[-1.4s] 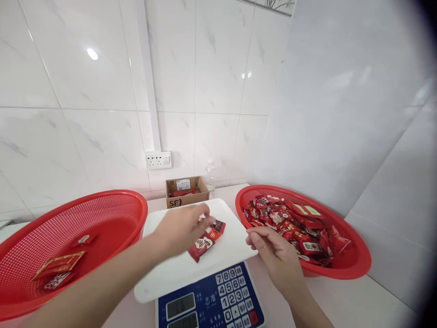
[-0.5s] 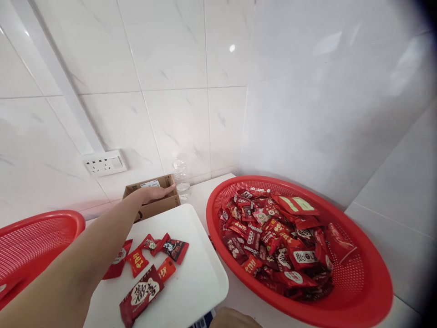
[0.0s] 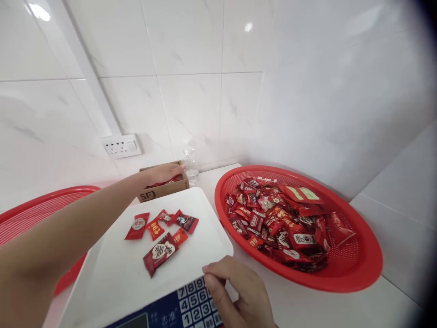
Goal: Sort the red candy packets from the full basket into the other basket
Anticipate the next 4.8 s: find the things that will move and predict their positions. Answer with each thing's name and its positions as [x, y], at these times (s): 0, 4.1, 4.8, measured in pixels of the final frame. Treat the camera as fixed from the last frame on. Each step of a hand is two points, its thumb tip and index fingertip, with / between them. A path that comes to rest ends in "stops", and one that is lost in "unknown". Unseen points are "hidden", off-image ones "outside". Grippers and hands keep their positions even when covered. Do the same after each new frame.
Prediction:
long dark red packet with white label: [160, 253] [164, 249] [178, 232]
orange-red packet with gold lettering: [180, 238] [188, 242] [198, 250]
right hand: [208, 280]/[202, 278] [170, 252]/[163, 225] [174, 238]/[165, 232]

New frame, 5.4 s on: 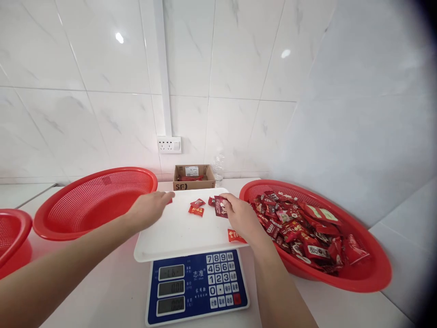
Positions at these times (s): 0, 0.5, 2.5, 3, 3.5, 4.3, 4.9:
long dark red packet with white label: [222, 208] [221, 213] [203, 212] [204, 208] [135, 189] [130, 211] [130, 211]
red and black candy packet: [212, 201] [212, 201] [212, 201] [212, 201] [212, 201] [202, 205] [106, 218]
orange-red packet with gold lettering: [236, 236] [236, 236] [219, 219] [219, 216] [224, 209] [218, 214] [211, 209]
left hand: [161, 202]/[170, 198] [177, 206]/[181, 202] [147, 194]/[155, 192] [209, 214]/[203, 210] [144, 193]/[141, 188] [204, 209]/[204, 206] [179, 201]/[180, 197]
right hand: [225, 200]/[219, 197] [223, 203]/[216, 200] [219, 223]/[211, 212] [219, 219]/[212, 210] [224, 210]/[217, 203] [221, 216]/[212, 204] [214, 210]/[206, 201]

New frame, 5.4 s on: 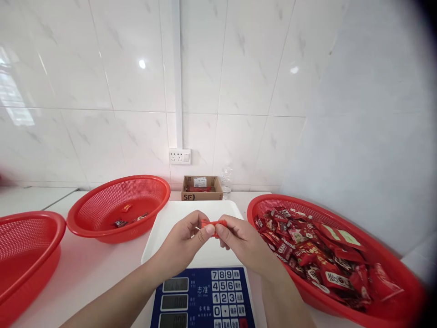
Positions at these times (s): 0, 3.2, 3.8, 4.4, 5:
white and red patterned packet: hidden hidden [207, 199] [205, 230] [202, 226]
red candy packet with white print: hidden hidden [202, 217] [181, 234] [180, 227]
left hand: [215, 222]/[210, 233] [168, 213]/[170, 215] [181, 226]/[187, 221] [182, 236]/[184, 238] [180, 226]/[185, 230]
right hand: [214, 224]/[217, 239] [278, 233]/[273, 230] [205, 204]/[211, 200] [220, 228]/[212, 229] [204, 216]/[198, 211]

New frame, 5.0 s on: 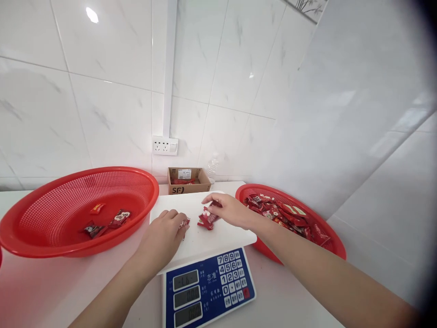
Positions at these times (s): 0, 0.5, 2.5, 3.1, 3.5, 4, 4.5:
white and red patterned packet: [208, 219] [207, 222] [208, 236] stops
dark red candy packet: [210, 211] [197, 209] stops
red candy packet with white print: [185, 223] [185, 231] [185, 226] [217, 213] stops
red packet with white block letters: hidden hidden hidden [249, 188] [217, 195] [180, 224] hidden
red packet with gold characters: hidden hidden hidden [236, 204] [187, 213] hidden hidden
left hand: [184, 222]/[188, 225] [187, 230]/[191, 231] [188, 234]/[191, 223] [198, 231]/[198, 213] [189, 212]/[185, 198] [172, 213]/[182, 209] [185, 226]/[203, 223]
right hand: [208, 208]/[200, 204] [214, 233]/[202, 214] unknown

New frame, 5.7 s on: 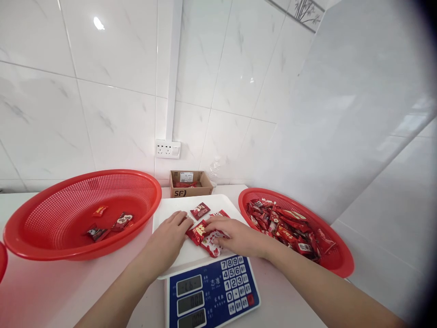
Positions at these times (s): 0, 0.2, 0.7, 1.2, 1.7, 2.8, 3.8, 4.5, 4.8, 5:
red candy packet with white print: [222, 215] [217, 217] [216, 219] hidden hidden hidden [226, 215] [220, 223] [212, 219] [208, 216]
red packet with gold characters: [198, 232] [198, 232] [201, 230] [199, 232] [196, 223] [195, 226] [194, 235] [198, 228] [198, 226] [195, 223]
left hand: [182, 232]/[195, 227] [183, 225]/[188, 224] [193, 239]/[201, 229] [187, 233]/[191, 222] [194, 244]/[200, 229] [175, 228]/[185, 224] [188, 233]/[196, 230] [195, 242]/[199, 227] [192, 240]/[199, 225] [186, 236]/[196, 222]
right hand: [216, 239]/[203, 233] [220, 224]/[211, 217] [217, 224]/[207, 217] [211, 214]/[202, 211] [208, 212]/[198, 205] [202, 226]/[194, 220] [191, 219]/[182, 221] [222, 224]/[209, 223] [210, 219]/[202, 217] [209, 217]/[202, 214]

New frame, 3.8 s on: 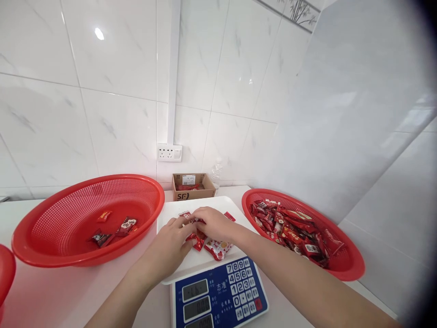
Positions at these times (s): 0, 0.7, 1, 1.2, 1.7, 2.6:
red candy packet with white print: [229, 217] [224, 225] [215, 221] [212, 219] [215, 216] [215, 216]
red packet with gold characters: [198, 239] [202, 231] [202, 229] [199, 226] stops
left hand: [192, 237]/[200, 233] [200, 246]/[203, 230] [197, 243]/[203, 228] [190, 239]/[199, 225] [192, 238]/[199, 222] [200, 247]/[204, 240]
right hand: [195, 222]/[186, 224] [226, 227]/[213, 225] [214, 222]/[206, 220] [213, 219]/[205, 217] [214, 237]/[208, 228] [224, 237]/[209, 236]

